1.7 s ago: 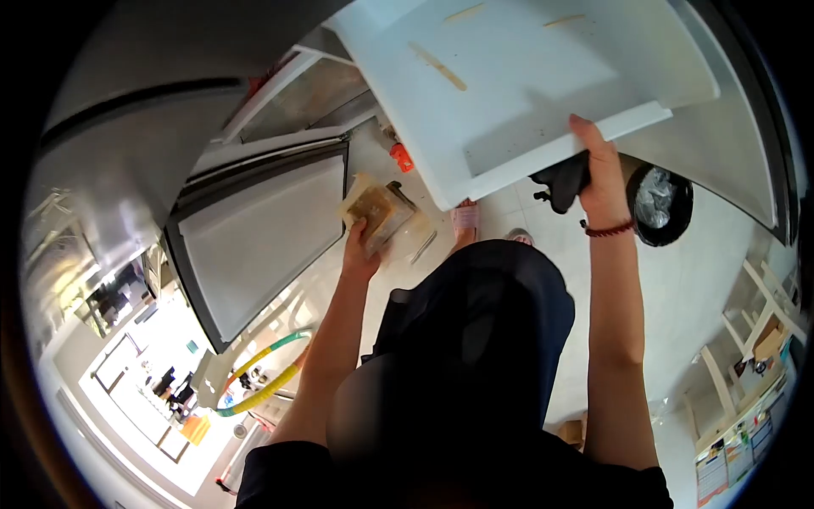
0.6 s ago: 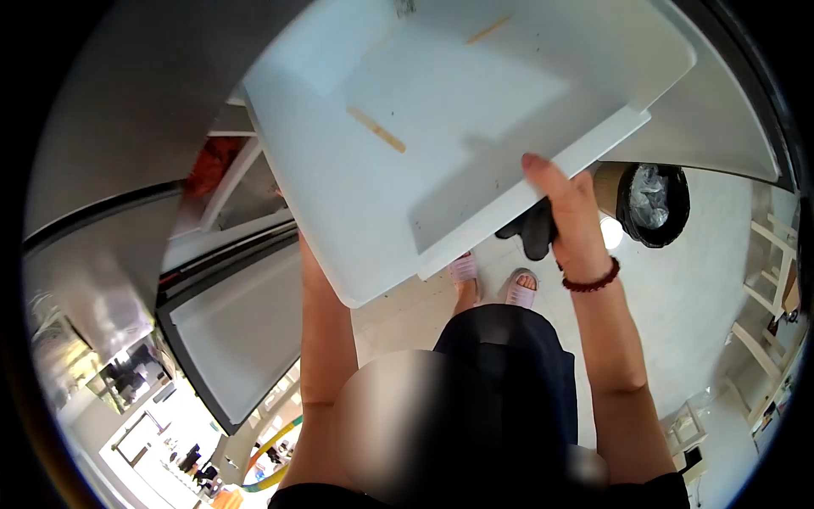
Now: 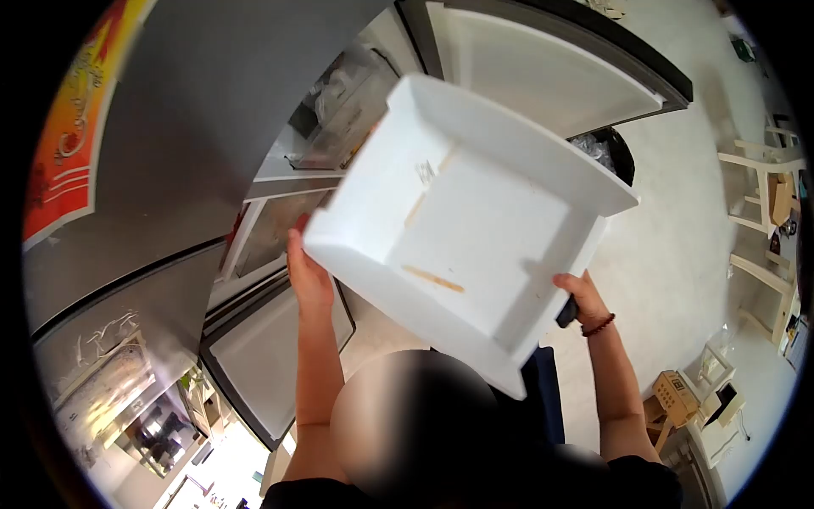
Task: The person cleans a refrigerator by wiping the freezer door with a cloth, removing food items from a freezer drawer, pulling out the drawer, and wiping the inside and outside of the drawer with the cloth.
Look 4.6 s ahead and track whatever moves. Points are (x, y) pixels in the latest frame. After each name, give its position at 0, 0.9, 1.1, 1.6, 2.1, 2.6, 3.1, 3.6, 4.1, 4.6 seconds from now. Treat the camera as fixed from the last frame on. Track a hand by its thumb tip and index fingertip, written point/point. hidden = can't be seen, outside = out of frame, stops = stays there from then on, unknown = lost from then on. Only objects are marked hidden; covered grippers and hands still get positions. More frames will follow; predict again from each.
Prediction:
white plastic freezer drawer: (468, 229) (529, 250) (542, 234) (584, 232) (630, 224) (636, 231) (622, 253) (601, 264) (612, 279) (702, 142)
dark gray and yellow cloth: (567, 312) (634, 260) (662, 254) (632, 268) (674, 224) (670, 253) (611, 208) (634, 210) (640, 240) hidden
left hand: (293, 230)/(314, 211) (455, 285)/(450, 241) (493, 273)/(471, 230) (558, 258)/(530, 227) (592, 243)/(578, 242) (598, 270)/(578, 244) (576, 303)/(566, 262) (561, 313)/(548, 264) (555, 323)/(547, 266) (630, 277)/(601, 182)
right hand: (556, 277)/(552, 253) (642, 230)/(634, 240) (675, 236)/(665, 243) (614, 321)/(622, 299) (660, 280)/(666, 267) (665, 303)/(666, 290) (585, 232)/(582, 213) (627, 234)/(621, 229) (653, 226)/(641, 221) unknown

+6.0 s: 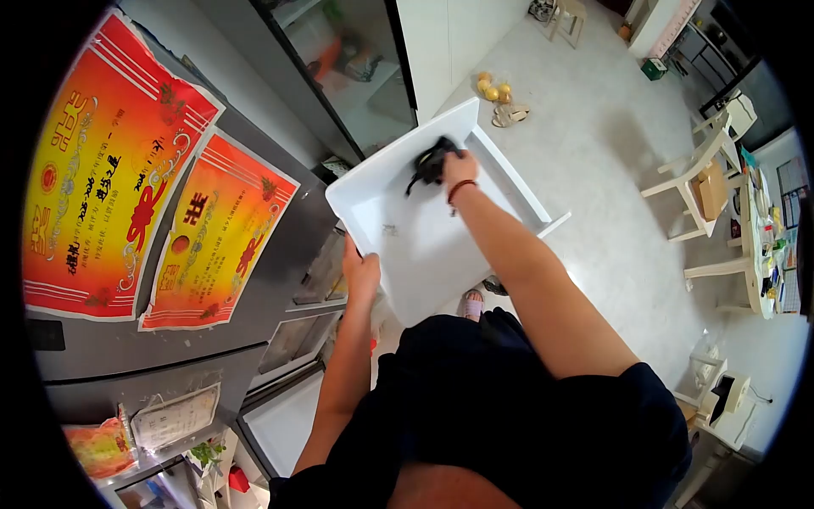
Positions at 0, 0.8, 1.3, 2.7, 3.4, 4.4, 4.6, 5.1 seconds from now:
white plastic freezer drawer: (439, 214) (433, 223) (428, 223) (425, 231) (424, 223) stops
dark gray and yellow cloth: (434, 163) (465, 183) (455, 237) (451, 224) (434, 264) (428, 202) (396, 213) (448, 212)
left hand: (370, 255)/(358, 221) (362, 256)/(350, 224) (361, 257)/(348, 225) (357, 259)/(342, 229) (357, 255)/(341, 226) stops
right hand: (443, 152)/(445, 150) (468, 150)/(477, 146) (453, 205)/(462, 202) (469, 184)/(474, 176) (411, 252)/(392, 227) (444, 158)/(448, 160) (387, 186)/(395, 178) (409, 223)/(404, 216)

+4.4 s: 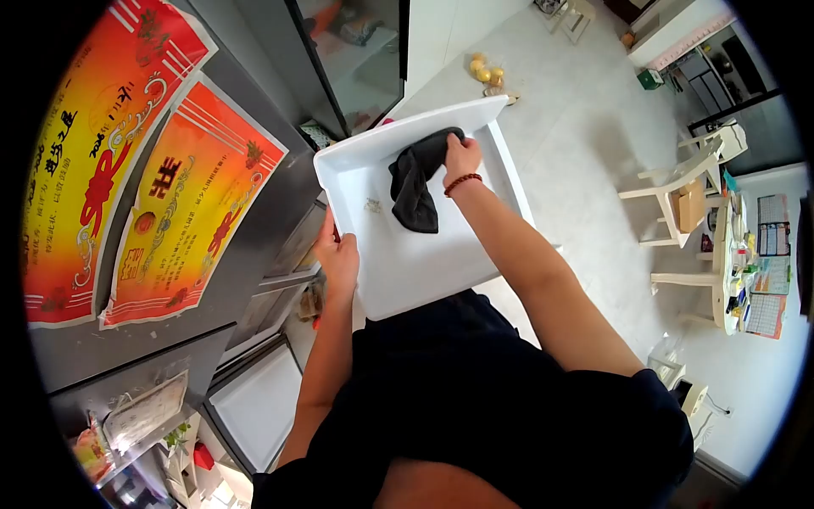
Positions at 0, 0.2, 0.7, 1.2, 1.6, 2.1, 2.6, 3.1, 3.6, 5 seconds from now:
white plastic freezer drawer: (424, 210) (427, 203) (422, 204) (419, 205) (421, 207) (425, 213) (430, 204) (430, 193) (442, 189) (562, 190)
dark gray and yellow cloth: (418, 181) (386, 189) (442, 195) (416, 210) (398, 199) (461, 204) (472, 209) (471, 211) (466, 161) (502, 177)
left hand: (346, 236)/(335, 198) (346, 233)/(334, 196) (346, 234)/(334, 197) (343, 236)/(328, 200) (345, 233)/(328, 200) (345, 235)/(329, 202) (345, 228)/(330, 191) (467, 220)/(472, 177) (476, 149)/(476, 131) (542, 150)/(562, 170)
right hand: (444, 137)/(447, 140) (382, 160)/(390, 153) (401, 202)/(396, 195) (395, 252)/(374, 253) (360, 214)/(346, 197) (490, 237)/(487, 243) (514, 186)/(515, 165) (509, 195)/(513, 177) (513, 190)/(511, 175) (621, 197)/(612, 188)

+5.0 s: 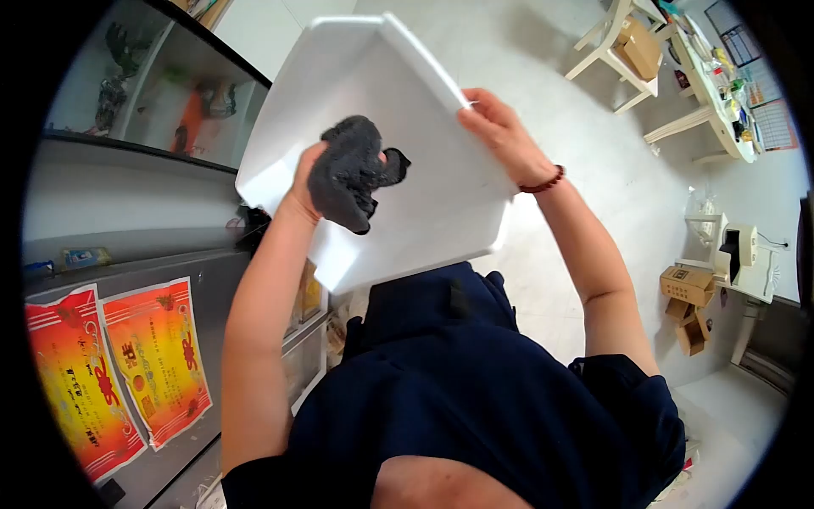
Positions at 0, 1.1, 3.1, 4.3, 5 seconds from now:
white plastic freezer drawer: (382, 159) (407, 25) outside (550, 20) (498, 32)
dark gray and yellow cloth: (352, 173) (502, 95) (511, 114) (458, 39) (544, 72)
left hand: (333, 140)/(368, 140) (565, 159)/(589, 134) (462, 39)/(493, 22) (493, 72)/(509, 32) (583, 159)/(635, 107)
right hand: (461, 112)/(452, 106) (595, 111)/(629, 98) (697, 85)/(690, 86) (716, 141)/(701, 134) (719, 148)/(704, 133)

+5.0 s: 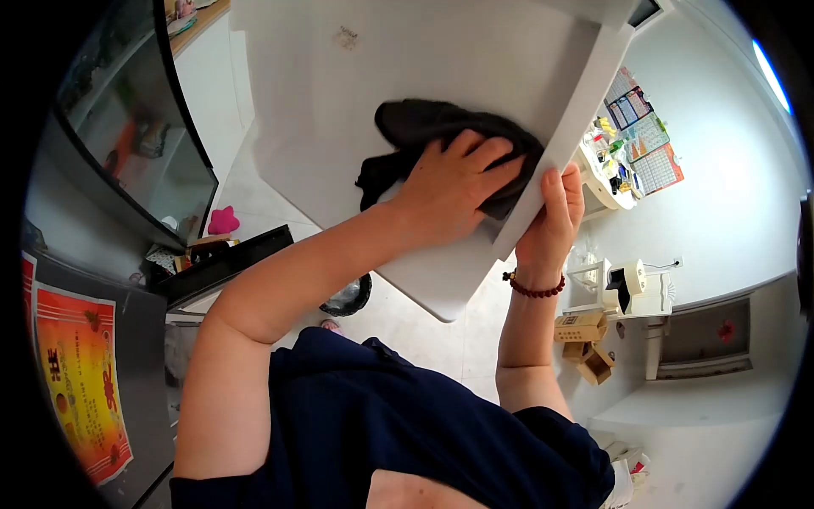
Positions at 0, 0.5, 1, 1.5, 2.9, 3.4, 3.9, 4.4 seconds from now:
white plastic freezer drawer: (432, 121) (423, 112) (411, 115) (491, 127) (492, 162) (493, 169) (462, 154) (445, 165)
dark gray and yellow cloth: (445, 150) (444, 161) (408, 182) (446, 230) (397, 211) (415, 201) (474, 248) (448, 153)
left hand: (473, 199)/(506, 163) (471, 209)/(515, 171) (439, 235)/(448, 226) (368, 185)/(383, 172) (388, 181)/(398, 168) (388, 177)/(394, 175) (486, 291)/(489, 287) (449, 96)/(444, 83)
right hand: (555, 172)/(547, 168) (561, 180)/(553, 175) (540, 164)/(533, 167) (558, 166)/(557, 166) (548, 174)/(545, 180) (542, 180)/(539, 183) (521, 174)/(521, 176) (536, 190)/(530, 188)

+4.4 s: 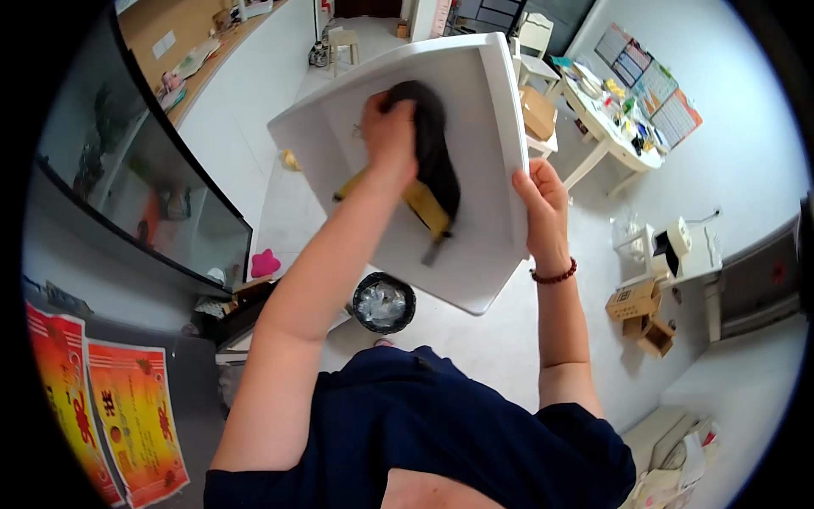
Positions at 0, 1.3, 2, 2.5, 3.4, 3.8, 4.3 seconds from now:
white plastic freezer drawer: (420, 172) (430, 152) (404, 166) (411, 166) (423, 166) (437, 159) (412, 146)
dark gray and yellow cloth: (426, 159) (384, 198) (427, 207) (402, 194) (403, 187) (366, 170) (354, 198)
left hand: (410, 105)/(403, 94) (467, 195)/(476, 181) (474, 174)/(473, 168) (488, 193)/(486, 193) (488, 194)/(494, 193) (382, 163)/(381, 158) (419, 210)/(416, 188)
right hand: (516, 173)/(512, 172) (558, 166)/(549, 167) (531, 166)/(521, 168) (536, 164)/(525, 164) (542, 176)/(533, 180) (562, 189)/(549, 182) (542, 184)/(533, 188)

